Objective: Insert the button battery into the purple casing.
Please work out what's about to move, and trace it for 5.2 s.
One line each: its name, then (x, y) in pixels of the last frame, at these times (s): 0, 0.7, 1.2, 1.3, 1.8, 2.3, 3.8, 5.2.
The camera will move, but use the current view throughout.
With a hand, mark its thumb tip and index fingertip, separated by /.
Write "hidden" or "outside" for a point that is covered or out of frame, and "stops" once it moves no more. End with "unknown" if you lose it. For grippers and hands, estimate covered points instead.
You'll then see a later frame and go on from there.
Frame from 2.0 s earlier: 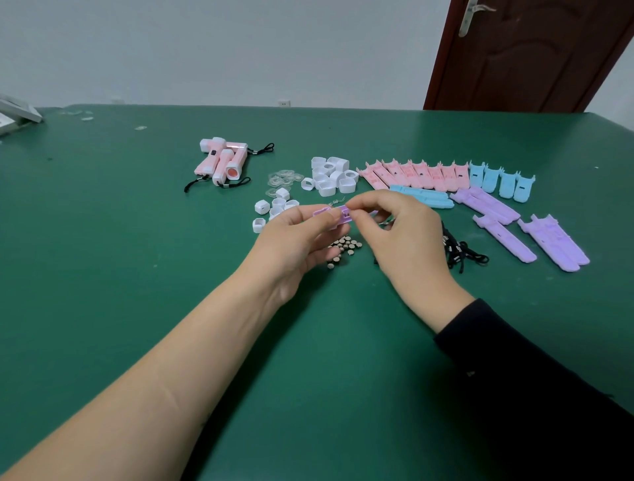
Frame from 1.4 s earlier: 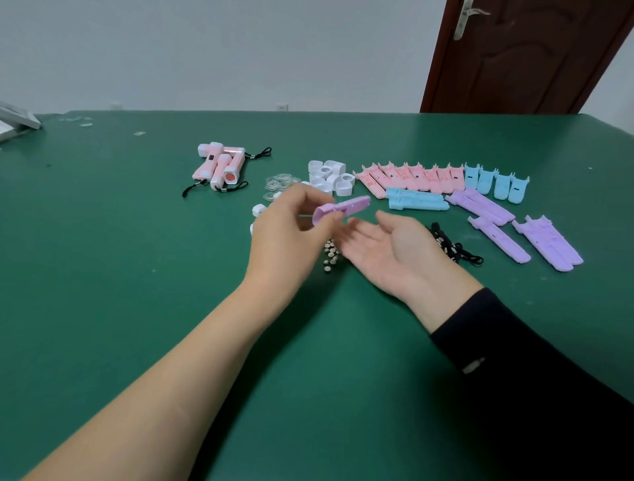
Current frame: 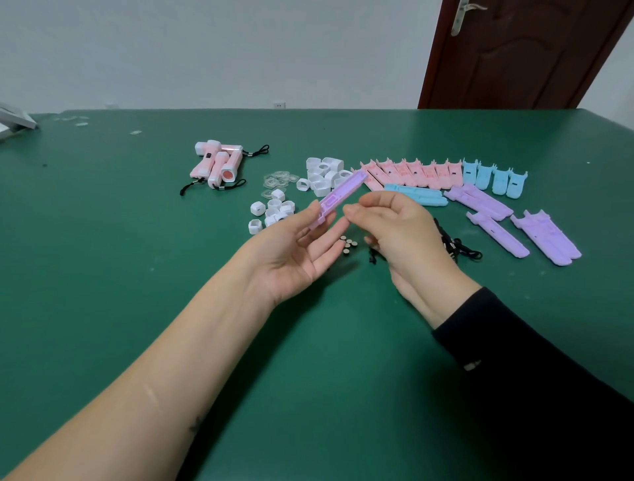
left hand: (327, 207)/(331, 215) (323, 205)/(327, 210) (328, 207)/(327, 207) (333, 209)/(333, 209) (342, 208)/(338, 210) (347, 213)/(349, 205) (345, 214)/(350, 199) (345, 216)/(349, 199)
right hand: (343, 206)/(358, 201) (343, 213)/(343, 215) (356, 192)/(352, 194) (353, 197)/(349, 201) (353, 201)/(347, 202) (350, 206)/(344, 207) (348, 197)/(338, 201) (348, 201)/(341, 198)

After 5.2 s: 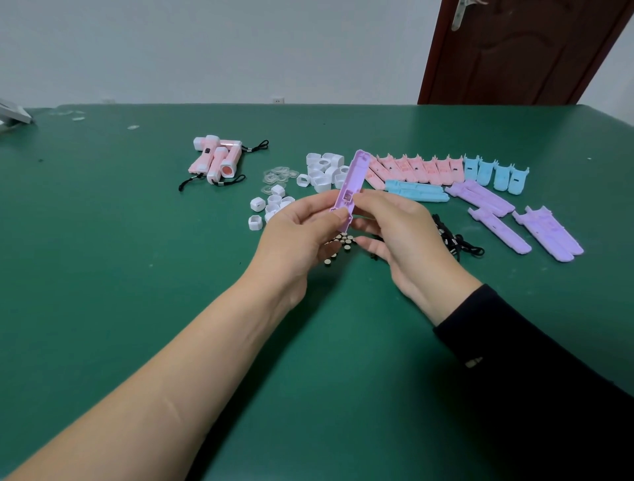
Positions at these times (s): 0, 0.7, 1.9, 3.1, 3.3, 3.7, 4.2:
purple flashlight casing half: (352, 188) (336, 187) (337, 190) (350, 198) stops
left hand: (347, 212)/(351, 195) (331, 205)/(332, 190) (330, 209)/(335, 194) (348, 214)/(344, 203) stops
right hand: (350, 196)/(343, 193) (375, 210)/(358, 210) (363, 194)/(358, 198) (351, 200)/(350, 200) (351, 200)/(352, 202) (354, 201)/(354, 203) (356, 199)/(354, 205)

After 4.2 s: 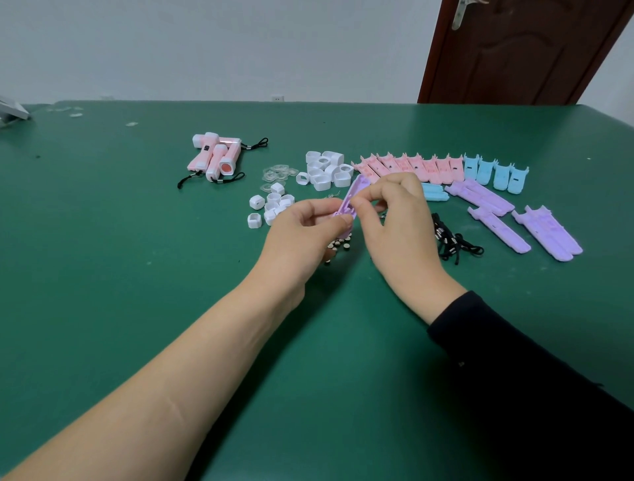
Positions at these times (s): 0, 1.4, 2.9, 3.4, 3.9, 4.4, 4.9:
purple flashlight casing half: (350, 200) (348, 202) (354, 202) (352, 204) (345, 194) (318, 183) (350, 205)
small silver button battery: hidden hidden hidden hidden hidden (342, 245) (352, 199)
left hand: (348, 216)/(345, 205) (344, 218)/(346, 209) (352, 215)/(354, 205) (351, 217)/(354, 208) (340, 207)/(342, 197) (313, 195)/(313, 187) (348, 218)/(348, 206)
right hand: (356, 197)/(354, 203) (351, 202)/(344, 212) (348, 204)/(343, 205) (347, 207)/(340, 207) (365, 183)/(355, 187) (339, 237)/(340, 240) (354, 195)/(353, 198)

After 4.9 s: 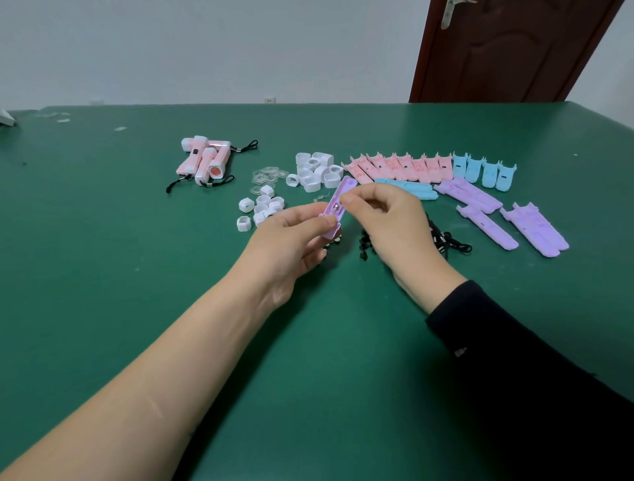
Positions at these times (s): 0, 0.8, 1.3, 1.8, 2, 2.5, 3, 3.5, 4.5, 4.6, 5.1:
purple flashlight casing half: (338, 206) (337, 208) (341, 203) (340, 206) (335, 209) (338, 207) (329, 213) (338, 224) (323, 224) stops
left hand: (336, 220)/(336, 207) (339, 223)/(337, 211) (338, 219)/(342, 207) (337, 218)/(339, 207) (333, 218)/(334, 208) (334, 217)/(336, 208) (327, 210)/(330, 217) (337, 224)/(343, 231) (329, 218)/(314, 207) stops

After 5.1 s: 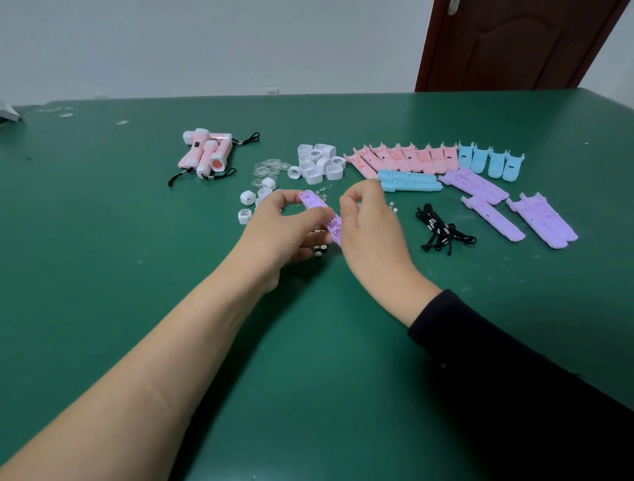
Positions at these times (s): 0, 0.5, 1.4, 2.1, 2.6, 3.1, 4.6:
purple flashlight casing half: (325, 215) (321, 206) (322, 208) (322, 209) (319, 207) (319, 206) (317, 199)
left hand: (332, 211)/(317, 198) (317, 185)/(329, 183) (321, 179)/(338, 183) (322, 183)/(337, 184) (320, 186)/(328, 187) (315, 185)/(321, 183) (310, 203)/(310, 195)
right hand: (346, 195)/(344, 203) (345, 189)/(342, 195) (326, 196)/(321, 195) (324, 198)/(320, 197) (348, 202)/(315, 185) (350, 208)/(316, 190) (355, 196)/(348, 190)

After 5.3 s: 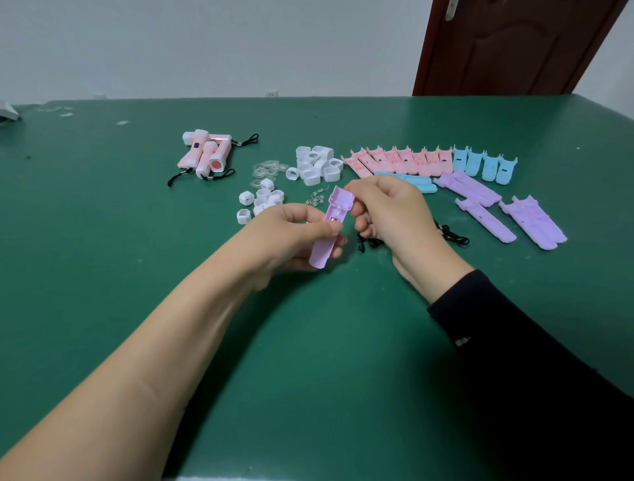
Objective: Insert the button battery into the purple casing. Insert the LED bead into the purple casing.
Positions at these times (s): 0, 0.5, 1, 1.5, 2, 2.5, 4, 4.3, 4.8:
purple flashlight casing half: (332, 226) (330, 221) (331, 225) (326, 216) (314, 207) (320, 205) (282, 271) (282, 271) hidden
purple flashlight casing half: (485, 220) (485, 220) (485, 220) (485, 220) (485, 220) (485, 220) (477, 212) (382, 160) (300, 210)
left hand: (343, 225)/(339, 232) (343, 216)/(343, 226) (342, 221)/(336, 224) (334, 203)/(337, 218) (321, 188)/(313, 208) (326, 195)/(331, 207) (306, 204)/(316, 211) (324, 186)/(332, 175) (290, 170)/(325, 177)
right hand: (351, 191)/(345, 198) (329, 194)/(332, 186) (327, 195)/(322, 187) (331, 196)/(325, 186) (317, 220)/(322, 214) (326, 215)/(326, 213) (478, 205)/(496, 220) (373, 161)/(368, 165) (370, 170)/(361, 180)

